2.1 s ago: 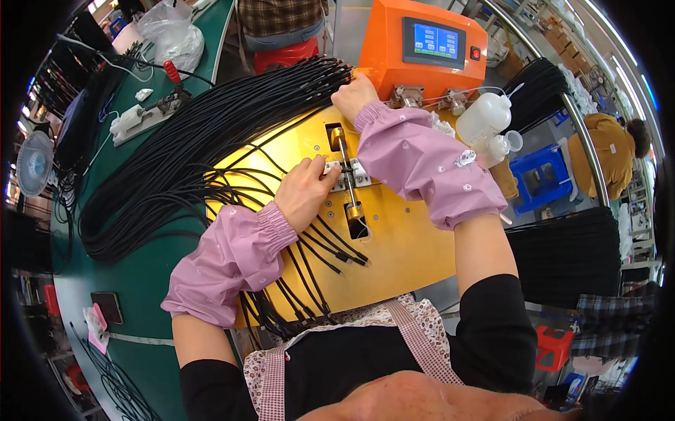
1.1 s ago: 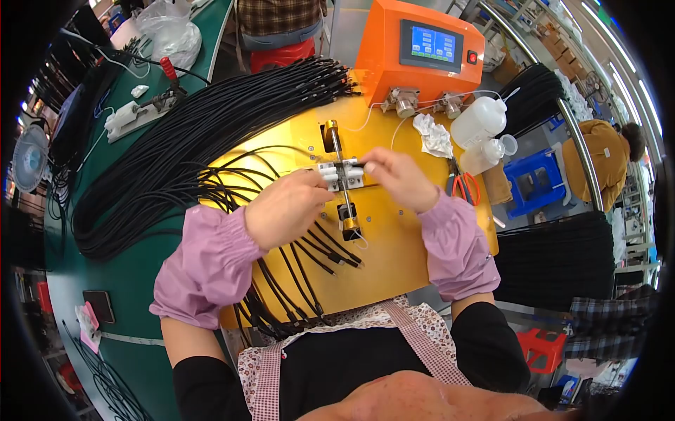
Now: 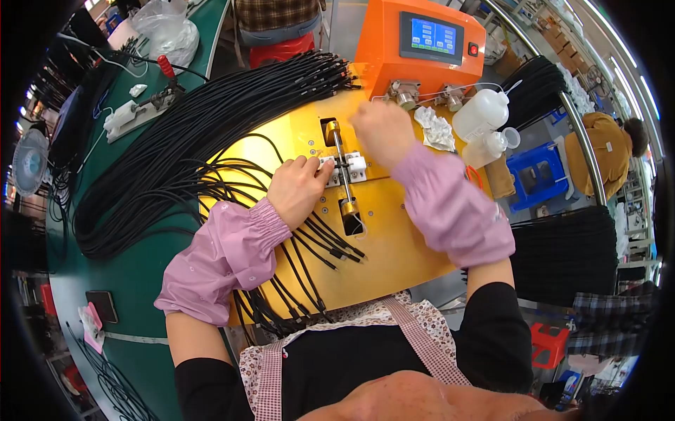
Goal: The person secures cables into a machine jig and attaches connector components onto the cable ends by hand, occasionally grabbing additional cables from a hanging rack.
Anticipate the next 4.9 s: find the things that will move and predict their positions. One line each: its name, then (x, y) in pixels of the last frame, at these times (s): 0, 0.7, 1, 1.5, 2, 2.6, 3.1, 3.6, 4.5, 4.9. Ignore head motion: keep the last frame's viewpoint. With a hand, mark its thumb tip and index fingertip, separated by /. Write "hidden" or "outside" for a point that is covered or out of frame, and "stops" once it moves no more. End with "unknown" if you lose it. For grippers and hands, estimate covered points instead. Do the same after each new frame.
black cable with connector: hidden (285, 134) (286, 142) (247, 147) (257, 134) (255, 132) (256, 130) hidden hidden hidden
black cable with connector: hidden hidden hidden hidden hidden (283, 107) (278, 109) (269, 157) (244, 154) (246, 153)
black cable with connector: hidden hidden hidden hidden hidden hidden hidden hidden (282, 109) (276, 137)
left hand: (319, 176)/(329, 160) (316, 176)/(319, 164) (317, 175)/(326, 163) (327, 183)/(329, 179) (322, 176)/(327, 167) (317, 174)/(327, 159) (313, 175)/(323, 160) (303, 215)/(318, 204) (318, 173)/(325, 159) (316, 175)/(318, 165)
right hand: (360, 124)/(361, 125) (374, 123)/(375, 117) (381, 144)/(380, 137) (356, 175)/(352, 170) (351, 167)/(349, 165) (329, 96)/(327, 95) (340, 93)/(338, 90) (357, 161)/(354, 156) (344, 84)/(348, 87) (375, 144)/(368, 139)

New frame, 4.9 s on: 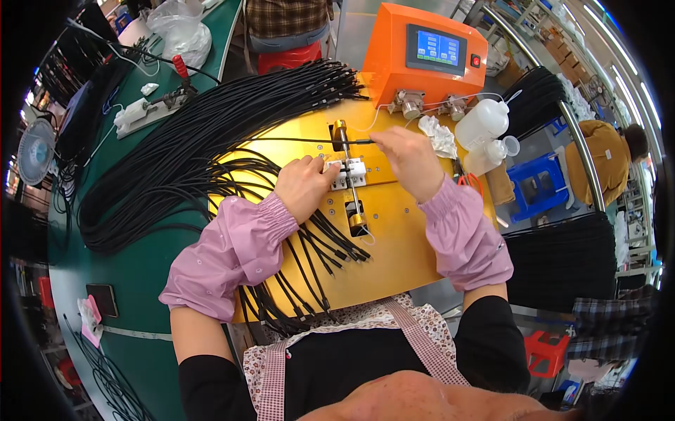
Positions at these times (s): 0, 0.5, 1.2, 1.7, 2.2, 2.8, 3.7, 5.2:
black cable with connector: (289, 139) (279, 142) (270, 146) (262, 147) hidden hidden hidden hidden
black cable with connector: hidden hidden (286, 116) (288, 148) (285, 162) (268, 161) (262, 160) hidden
black cable with connector: hidden hidden hidden hidden hidden hidden (294, 110) (268, 145)
left hand: (325, 177)/(328, 167) (317, 198)/(331, 190) (326, 177)/(336, 165) (323, 177)/(332, 166) (328, 207)/(338, 196) (332, 181)/(334, 178) (327, 178)/(337, 164) (330, 180)/(335, 172)
right hand: (383, 149)/(376, 143) (360, 171)/(356, 168) (330, 104)/(333, 103) (354, 139)/(353, 135) (360, 159)/(357, 155) (362, 171)/(360, 173) (347, 95)/(347, 94) (351, 108)/(349, 108)

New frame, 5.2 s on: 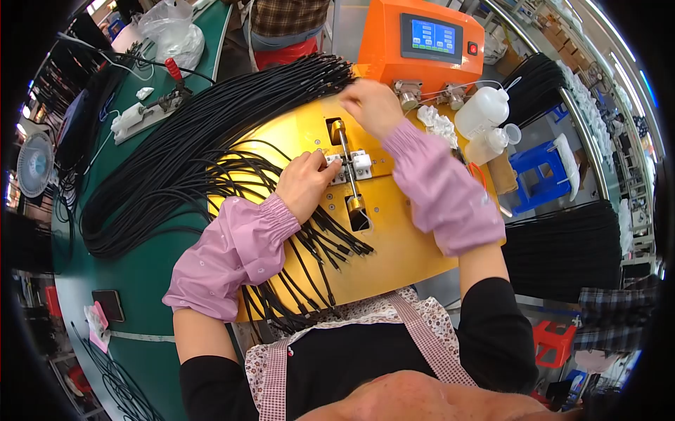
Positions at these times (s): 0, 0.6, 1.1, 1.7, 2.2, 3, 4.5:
black cable with connector: hidden (282, 111) (286, 130) (252, 154) (256, 157) (252, 156) hidden
black cable with connector: hidden hidden hidden hidden (280, 118) (293, 129) (268, 133)
right hand: (347, 101)/(344, 101) (324, 90)/(322, 86) (356, 121)/(356, 118) (357, 164)/(357, 163) (348, 100)/(351, 101) (394, 130)/(393, 128) (370, 130)/(366, 128)

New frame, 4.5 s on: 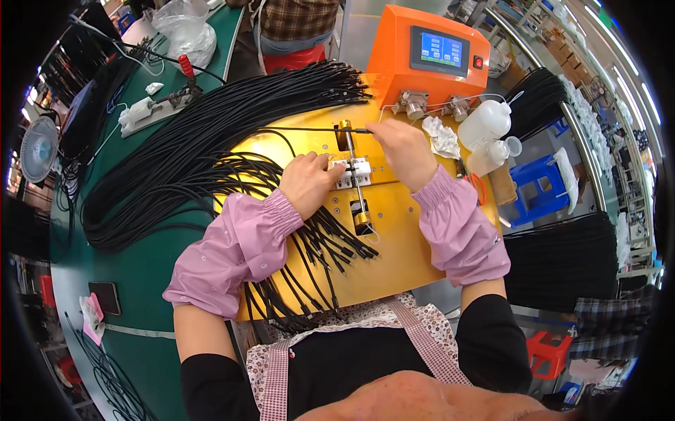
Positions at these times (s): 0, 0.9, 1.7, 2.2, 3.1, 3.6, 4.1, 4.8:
black cable with connector: (297, 128) (269, 140) (268, 142) (273, 139) hidden hidden hidden hidden
black cable with connector: hidden hidden (294, 112) (301, 127) (272, 145) (271, 148) (273, 141) hidden
black cable with connector: hidden hidden hidden hidden hidden (305, 106) (304, 132) (269, 144)
left hand: (326, 175)/(334, 166) (331, 174)/(344, 167) (333, 175)/(341, 170) (332, 174)/(342, 169) (336, 177)/(337, 169) (336, 177)/(336, 168) (333, 174)/(340, 164) (340, 186)/(345, 179)
right hand: (378, 137)/(375, 135) (367, 169)/(365, 165) (348, 97)/(349, 97) (386, 121)/(384, 117) (367, 143)/(369, 145) (376, 98)/(376, 97) (387, 143)/(382, 136) (359, 183)/(357, 180)

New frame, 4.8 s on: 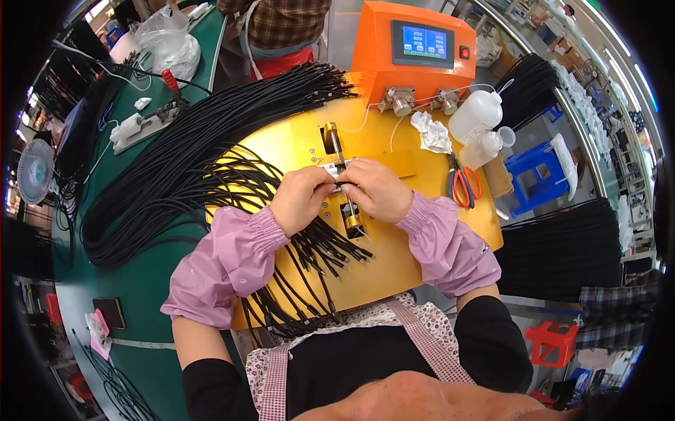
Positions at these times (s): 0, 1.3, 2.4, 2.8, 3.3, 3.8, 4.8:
black cable with connector: hidden (278, 117) (253, 151) (254, 150) (255, 151) (249, 155) hidden
black cable with connector: hidden hidden hidden hidden hidden (279, 134) (256, 163)
left hand: (327, 191)/(331, 184) (323, 183)/(324, 173) (326, 184)/(328, 182) (319, 177)/(324, 173) (322, 182)/(326, 171) (317, 182)/(324, 170) (327, 185)/(328, 183)
right hand: (346, 187)/(344, 183) (318, 105)/(319, 101) (359, 171)/(357, 170) (352, 172)/(352, 171) (330, 113)/(330, 110) (344, 118)/(341, 116) (358, 170)/(355, 169)

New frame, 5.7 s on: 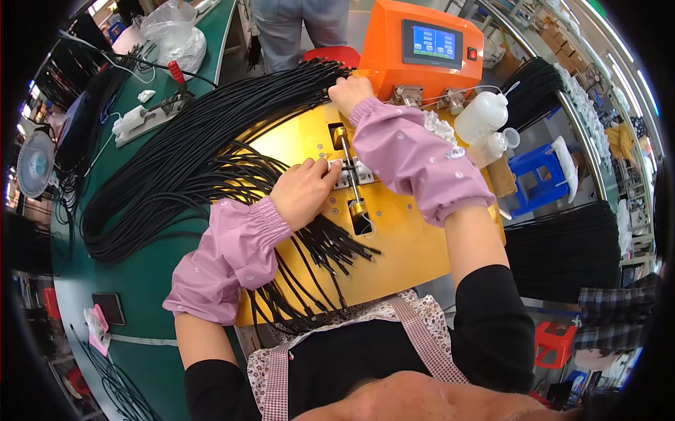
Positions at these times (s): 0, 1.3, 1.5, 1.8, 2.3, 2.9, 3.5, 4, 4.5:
black cable with connector: (285, 116) (266, 157) (266, 159) (264, 155) (267, 154) (262, 154) hidden hidden hidden
black cable with connector: hidden (279, 124) (279, 124) (279, 124) (280, 124) (287, 142) (260, 150) (262, 150) (265, 154)
left hand: (322, 192)/(335, 162) (337, 186)/(336, 185) (339, 186)/(339, 186) (333, 174)/(341, 162) (331, 179)/(334, 167) (329, 179)/(332, 168) (331, 190)/(340, 177) (338, 173)/(336, 171) (329, 175)/(335, 163)
right hand: (339, 94)/(341, 92) (359, 183)/(361, 179) (355, 181)/(353, 178) (365, 165)/(362, 161) (323, 111)/(320, 107) (347, 124)/(343, 120) (364, 169)/(365, 168) (361, 171)/(362, 170) (363, 153)/(362, 153)

